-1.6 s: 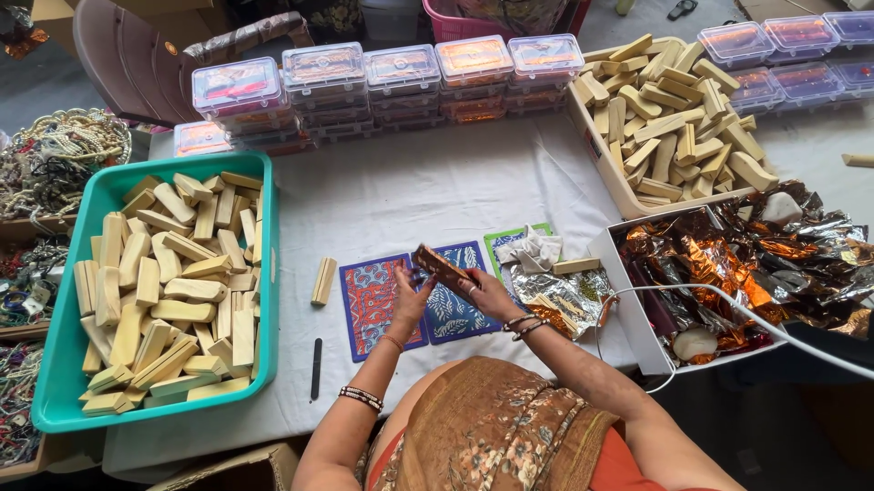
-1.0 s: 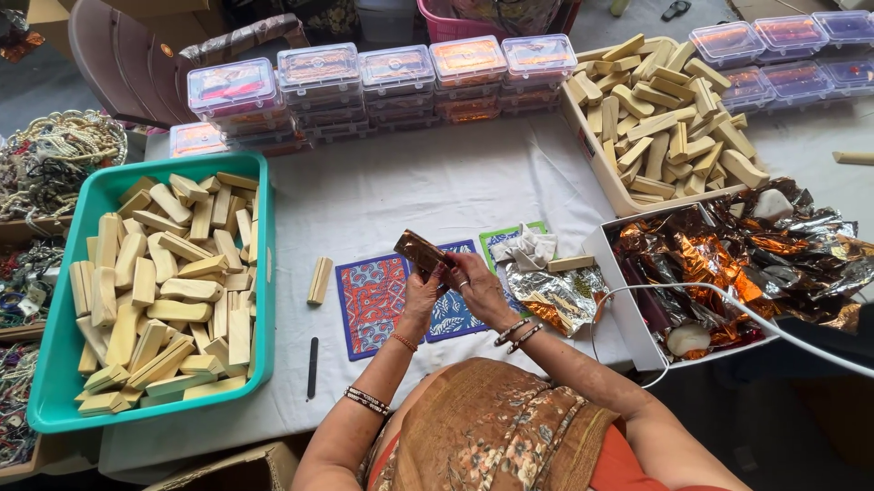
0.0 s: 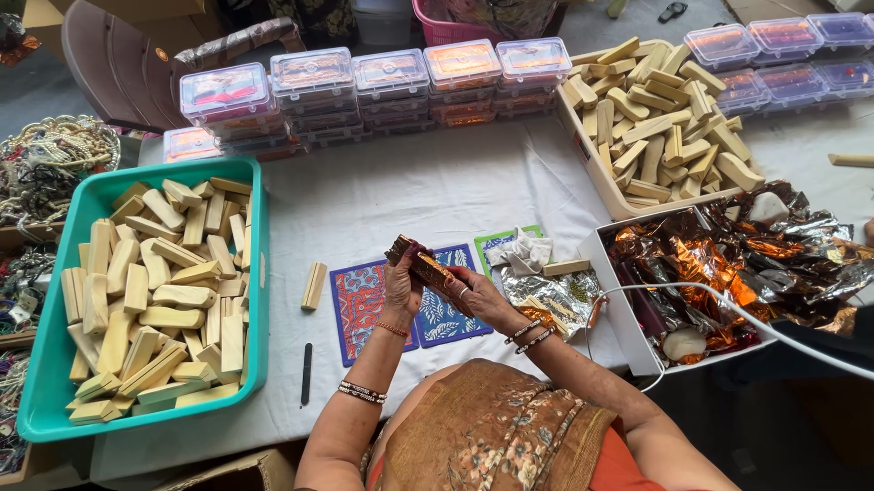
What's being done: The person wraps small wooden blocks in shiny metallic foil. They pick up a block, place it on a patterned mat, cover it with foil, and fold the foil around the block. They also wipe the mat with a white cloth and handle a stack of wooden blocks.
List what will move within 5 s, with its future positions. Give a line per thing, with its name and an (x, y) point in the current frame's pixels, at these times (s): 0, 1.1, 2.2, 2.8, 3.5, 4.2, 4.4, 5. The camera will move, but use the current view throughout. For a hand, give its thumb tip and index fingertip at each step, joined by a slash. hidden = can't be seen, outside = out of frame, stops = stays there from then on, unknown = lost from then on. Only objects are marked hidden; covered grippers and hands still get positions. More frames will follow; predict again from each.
copper foil-wrapped block: (425, 266) (539, 186) (566, 179) (573, 187) stops
white cloth: (520, 254) (520, 254) (520, 254) (514, 253) (448, 288) stops
left hand: (414, 247)/(412, 245) (424, 310)/(412, 287) (421, 310)/(411, 290) (421, 307)/(410, 286) (420, 310)/(410, 287) (416, 335)/(412, 306) stops
right hand: (447, 281)/(438, 270) (543, 203)/(546, 197) (579, 198)/(591, 206) (495, 256)/(508, 237) (466, 298)/(461, 284) (448, 309)/(462, 287) (455, 301)/(464, 289) (453, 303)/(459, 295)

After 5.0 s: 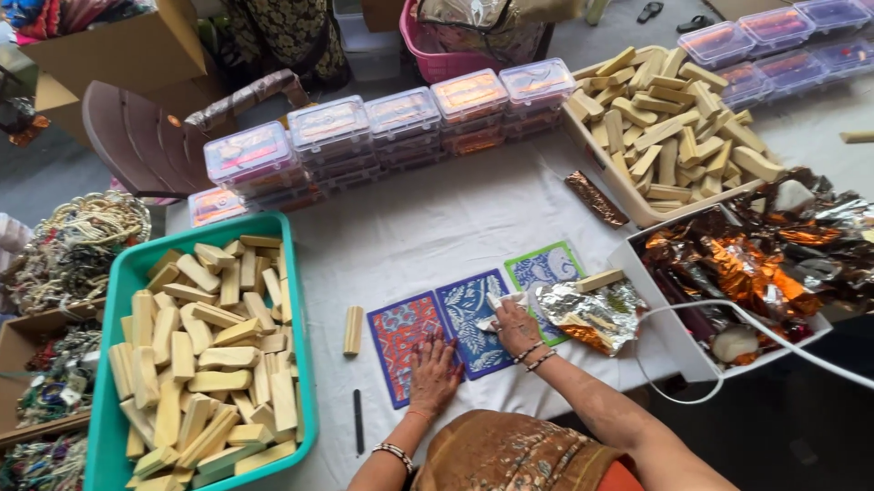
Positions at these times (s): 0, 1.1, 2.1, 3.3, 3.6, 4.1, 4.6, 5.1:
left hand: (461, 364)/(453, 339) (431, 360)/(415, 345) stops

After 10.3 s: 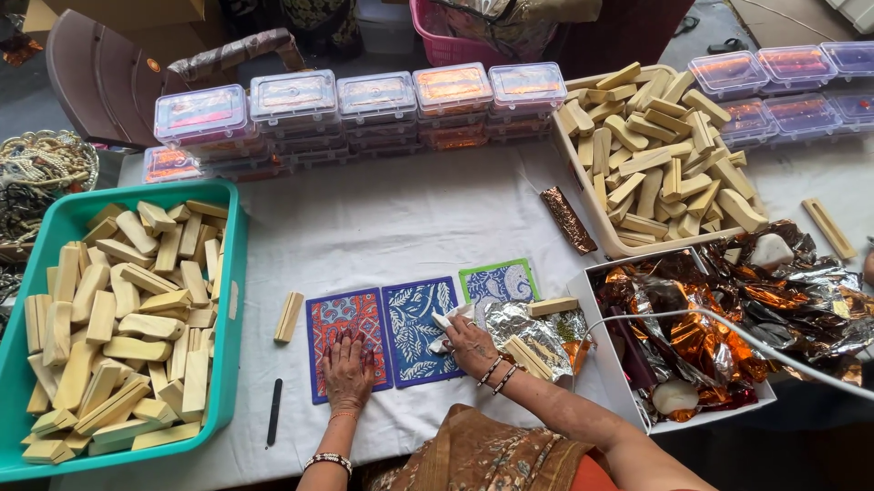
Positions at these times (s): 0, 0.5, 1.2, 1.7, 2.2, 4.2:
left hand: (369, 354)/(358, 340) (370, 355)/(359, 340) (370, 355)/(359, 342) (368, 359)/(358, 343) (388, 340)/(381, 324) unknown

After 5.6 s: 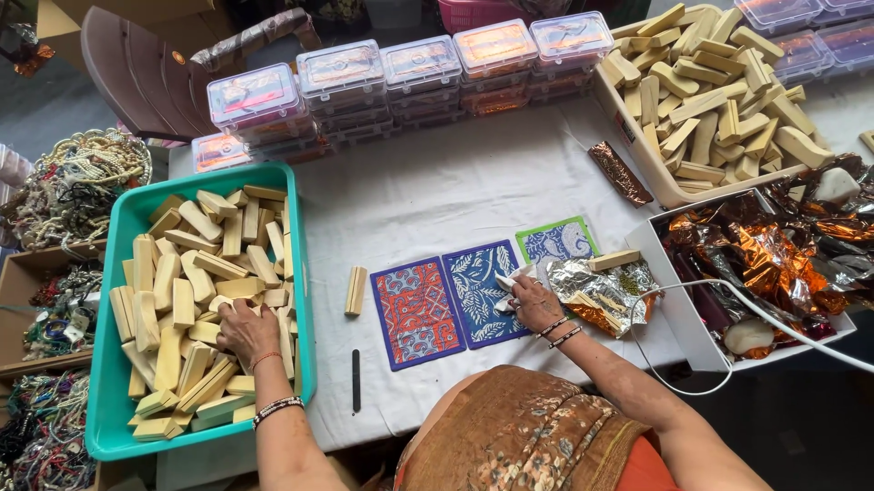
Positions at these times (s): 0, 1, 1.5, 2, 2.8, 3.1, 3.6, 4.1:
pair of wooden blocks: hidden (252, 304) (251, 315) (210, 329) (204, 329) (187, 280) (203, 300) (267, 345)
left hand: (267, 306)/(246, 306) (274, 317)/(234, 298) (269, 329)/(229, 317) (222, 343)/(204, 340) (214, 354)/(198, 349) (214, 281)/(192, 284) (215, 319)/(197, 316) (289, 370)/(260, 352)

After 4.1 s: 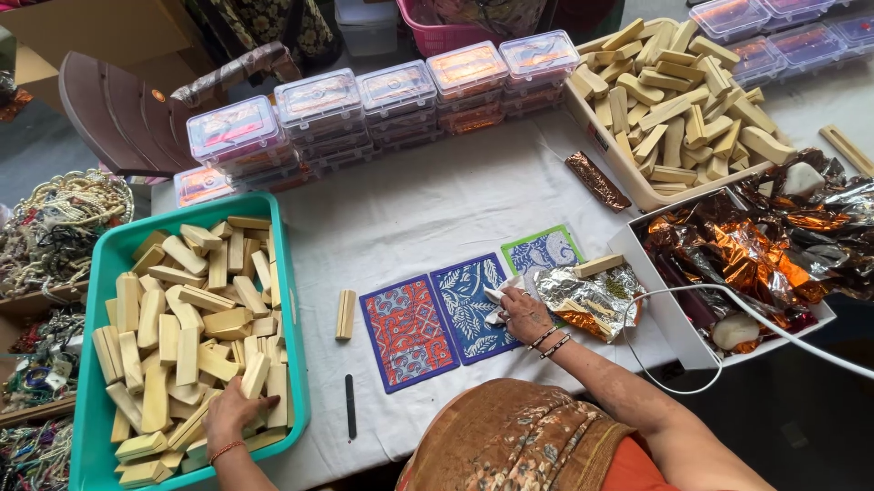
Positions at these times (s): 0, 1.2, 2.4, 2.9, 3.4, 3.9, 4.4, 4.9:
white cloth: (498, 300) (499, 300) (498, 299) (499, 299) (501, 297) (485, 285) (462, 272) (451, 298)
pair of wooden blocks: (254, 376) (220, 356) (173, 384) (316, 224) (445, 290) (441, 295) (448, 301) (429, 306)
left hand: (278, 400)/(247, 384) (238, 370)/(210, 369) (193, 391)/(164, 410) (319, 252)/(322, 234) (440, 304)/(434, 285) (428, 286)/(434, 289) (461, 289)/(474, 289) (453, 285)/(472, 279)
right hand: (503, 316)/(505, 306) (505, 313)/(504, 303) (504, 313)/(502, 302) (503, 313)/(505, 303) (505, 312)/(506, 299) (496, 299)/(492, 282) (463, 262)/(461, 258) (447, 308)/(437, 298)

